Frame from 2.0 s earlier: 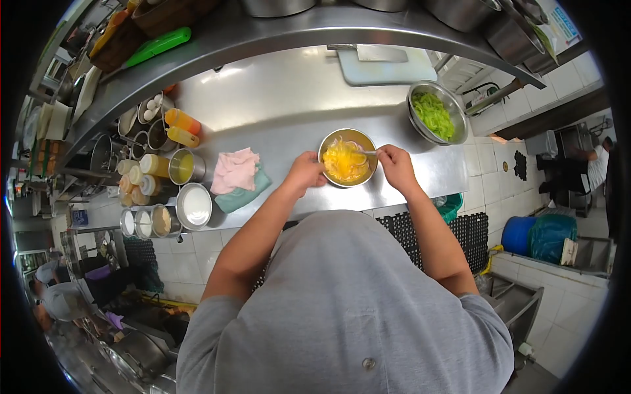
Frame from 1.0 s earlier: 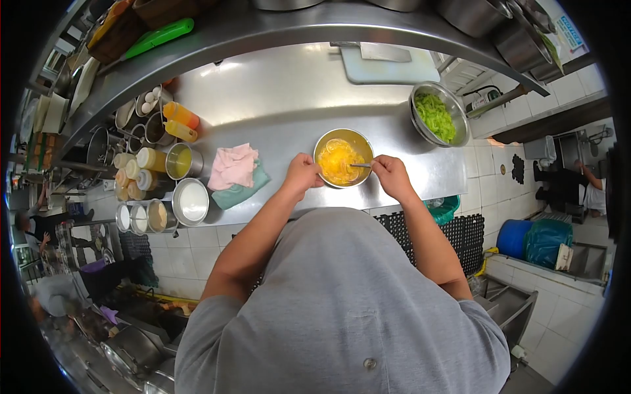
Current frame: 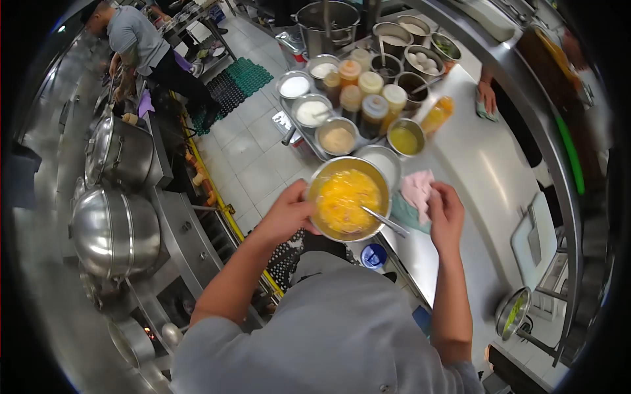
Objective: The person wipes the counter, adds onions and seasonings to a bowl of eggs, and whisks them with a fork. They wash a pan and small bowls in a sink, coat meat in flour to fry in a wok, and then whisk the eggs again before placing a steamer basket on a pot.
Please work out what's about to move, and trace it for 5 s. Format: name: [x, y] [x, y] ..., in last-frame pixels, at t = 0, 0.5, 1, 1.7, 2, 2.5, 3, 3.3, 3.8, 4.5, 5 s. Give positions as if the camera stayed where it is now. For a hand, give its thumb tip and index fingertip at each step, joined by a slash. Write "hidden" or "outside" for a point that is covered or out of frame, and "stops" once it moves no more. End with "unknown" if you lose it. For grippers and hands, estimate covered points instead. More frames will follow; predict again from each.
steel bowl of egg mixture: [348, 199] [237, 125] [247, 109] [253, 107] [256, 109] [255, 112] [258, 114] [261, 115] [261, 116] [270, 122] [273, 125]
metal fork: [384, 220] [263, 130] [270, 112] [274, 110] [279, 115] [277, 118] [279, 122] [283, 123] [282, 126] [291, 135] [294, 138]
long metal seasoning spoon: [321, 114] [309, 97] [308, 88] [297, 85] [288, 92] [327, 97] [338, 117] [322, 105] [324, 116] [357, 146] [340, 131]
left hand: [319, 206]/[320, 196] [218, 139]/[218, 136] [230, 123]/[227, 121] [236, 117]/[234, 117] [238, 121]/[235, 120] [238, 123]/[235, 121] [239, 125]/[236, 123] [242, 124]/[239, 123] [242, 124]/[238, 124] [249, 128]/[245, 127] [252, 131]/[248, 130]
right hand: [430, 193]/[429, 185] [305, 91]/[307, 90] [309, 79]/[307, 83] [306, 72]/[301, 77] [293, 79]/[290, 86] [335, 88]/[331, 92] [348, 109]/[344, 112] [334, 96]/[330, 99] [325, 116]/[327, 114] [369, 141]/[365, 144] [334, 129]/[335, 129]

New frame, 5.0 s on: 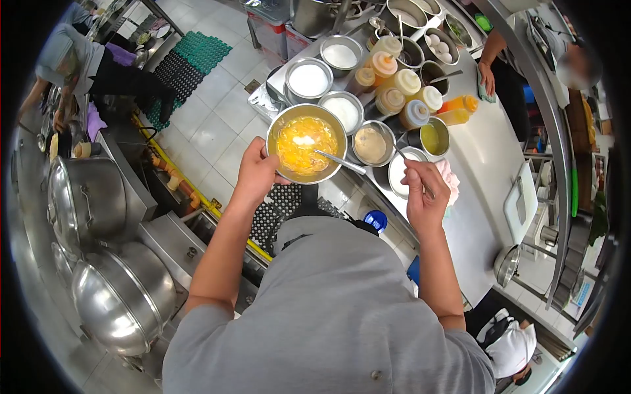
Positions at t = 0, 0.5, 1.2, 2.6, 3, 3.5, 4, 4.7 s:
steel bowl of egg mixture: [307, 144] [304, 160] [438, 232] [474, 256] stops
metal fork: [339, 161] [336, 176] [457, 259] [481, 270] [477, 267] [477, 267] [474, 267] [480, 263]
long metal seasoning spoon: [405, 161] [359, 117] [353, 118] stops
left hand: [278, 155]/[273, 154] [277, 171]/[273, 171] [418, 235]/[417, 231] [467, 249]/[464, 245] [469, 245]/[467, 241] [473, 237]/[472, 233] [467, 245]/[466, 238] [464, 250]/[462, 240]
right hand: [411, 169]/[406, 163] [360, 118]/[363, 123] [466, 266]/[463, 264] [483, 278]/[481, 277] [480, 274]/[477, 273] [479, 275]/[475, 275] [480, 272]/[476, 272] [483, 273]/[480, 271]

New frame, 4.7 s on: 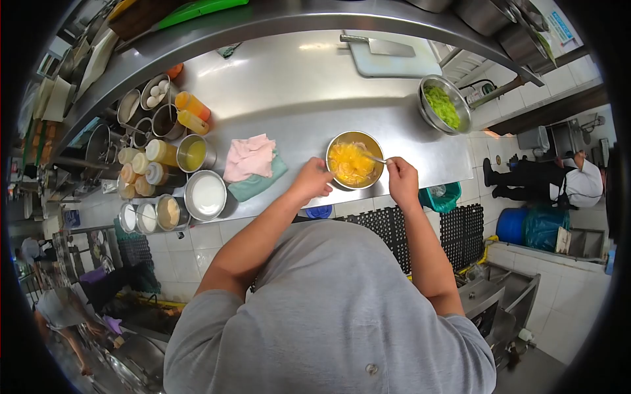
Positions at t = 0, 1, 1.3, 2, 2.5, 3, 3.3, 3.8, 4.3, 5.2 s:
steel bowl of egg mixture: [355, 160] [355, 158] [354, 158] [351, 158] [350, 156] [350, 155] [349, 154] [348, 154] [346, 153] [343, 151]
metal fork: [376, 159] [370, 165] [378, 166] [373, 166] [367, 166] [372, 161] [374, 159] [367, 166] [364, 163] [360, 159]
left hand: [332, 174]/[326, 166] [333, 172]/[325, 152] [334, 168]/[327, 150] [330, 169]/[326, 168] [328, 165]/[323, 162] [327, 164]/[321, 153] [327, 170]/[323, 166] [328, 167]/[323, 162] [329, 168]/[323, 165] [320, 160]/[317, 158]
right hand: [390, 162]/[390, 163] [385, 163]/[383, 165] [388, 164]/[387, 167] [385, 164]/[385, 167] [383, 163]/[383, 165] [384, 163]/[384, 166] [383, 164]/[382, 166] [381, 163]/[380, 166] [380, 161]/[378, 164] [376, 157]/[375, 159]

